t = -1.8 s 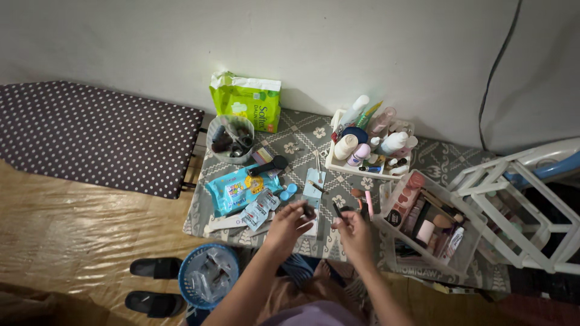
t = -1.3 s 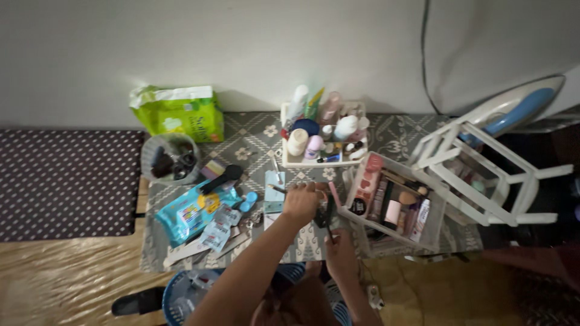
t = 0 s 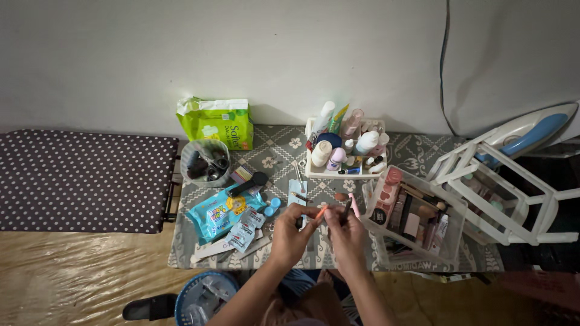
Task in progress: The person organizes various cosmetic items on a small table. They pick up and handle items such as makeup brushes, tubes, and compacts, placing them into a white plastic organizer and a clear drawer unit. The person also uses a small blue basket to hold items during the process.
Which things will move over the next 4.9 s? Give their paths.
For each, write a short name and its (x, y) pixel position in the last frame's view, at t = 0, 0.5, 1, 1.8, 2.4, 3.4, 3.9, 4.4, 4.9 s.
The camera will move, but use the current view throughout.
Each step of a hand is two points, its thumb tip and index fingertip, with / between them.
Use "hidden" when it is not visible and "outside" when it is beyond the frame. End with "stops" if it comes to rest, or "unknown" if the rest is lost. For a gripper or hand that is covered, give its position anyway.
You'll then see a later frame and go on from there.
orange cosmetic pencil: (321, 213) (299, 221) (312, 201) (294, 209) (286, 218) (285, 216) (284, 221) (272, 221) (252, 269)
black cosmetic pencil: (346, 210) (362, 179) (337, 184) (309, 203) (301, 214) (300, 202) (292, 216) (289, 206) (264, 250)
small black pencil sharpener: (299, 222) (280, 229) (285, 219) (271, 217) (275, 207) (279, 210) (279, 209) (267, 214) (243, 258)
crumpled white wipe: hidden (343, 224) (330, 230) (302, 235) (312, 233) hidden hidden (285, 244) (276, 272)
left hand: (320, 220)/(316, 213) (301, 224)/(302, 221) (307, 215)/(307, 209) (286, 215)/(290, 208) (266, 207)/(273, 199) (275, 212)/(276, 201) (277, 211)/(279, 203) (263, 220)/(265, 204) (237, 265)/(235, 252)
right hand: (329, 211)/(325, 211) (351, 186)/(345, 191) (324, 193)/(317, 191) (295, 211)/(293, 210) (292, 224)/(291, 216) (291, 212)/(291, 217) (286, 220)/(293, 217) (279, 218)/(279, 234) (251, 269)/(255, 256)

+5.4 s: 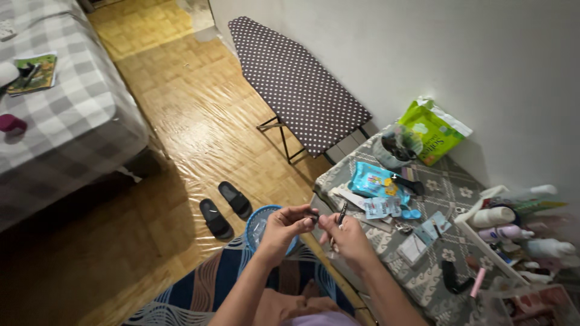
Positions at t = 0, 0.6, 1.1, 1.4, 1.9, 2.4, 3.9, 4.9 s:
orange cosmetic pencil: (330, 215) (297, 217) (299, 213) (297, 212) (297, 216) (297, 220) (297, 228) (306, 231)
black cosmetic pencil: (342, 215) (311, 219) (311, 212) (306, 216) (317, 209) (305, 225) (321, 228) (324, 233)
small black pencil sharpener: (314, 216) (290, 215) (291, 209) (292, 209) (294, 212) (291, 216) (282, 219) (274, 230)
crumpled white wipe: (333, 245) hidden hidden hidden (312, 250) hidden (308, 263) (312, 267)
left hand: (307, 220)/(309, 208) (285, 214)/(288, 206) (284, 209)/(287, 203) (285, 209)/(288, 203) (287, 212)/(290, 206) (285, 217)/(288, 210) (279, 218)/(281, 214) (280, 238)/(277, 225)
right hand: (324, 218)/(322, 228) (295, 222)/(301, 219) (297, 218)/(300, 216) (293, 215)/(298, 213) (303, 211)/(296, 226) (295, 224)/(300, 218) (304, 230)/(295, 234) (305, 235)/(303, 234)

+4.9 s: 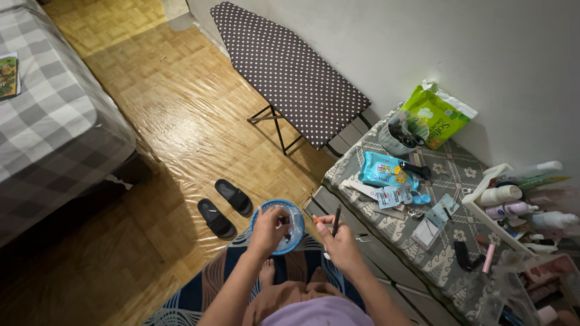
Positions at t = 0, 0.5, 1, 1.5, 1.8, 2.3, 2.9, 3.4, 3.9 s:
orange cosmetic pencil: (318, 220) (334, 217) (443, 286) (512, 316) (494, 296) hidden hidden hidden hidden
black cosmetic pencil: (336, 221) (353, 226) (458, 316) outside (506, 306) (488, 291) (486, 283) (503, 293) (528, 320)
small black pencil sharpener: (284, 220) (289, 203) (395, 245) (440, 284) (448, 281) (441, 272) (469, 264) (475, 269) hidden
crumpled white wipe: (327, 255) (331, 254) (413, 316) hidden hidden hidden hidden hidden hidden
left hand: (290, 227)/(286, 215) (296, 206)/(292, 199) (398, 240)/(405, 243) (449, 280)/(453, 284) (453, 278)/(456, 282) (449, 266)/(452, 269) (470, 259)/(470, 259) (477, 270)/(476, 267) (449, 303)/(447, 294)
right hand: (318, 224)/(315, 222) (336, 219)/(328, 223) (445, 297)/(439, 286) outside/(510, 325) (495, 298)/(497, 305) (482, 281)/(476, 292) (477, 280)/(469, 279) (498, 290)/(483, 296) (516, 311)/(497, 306)

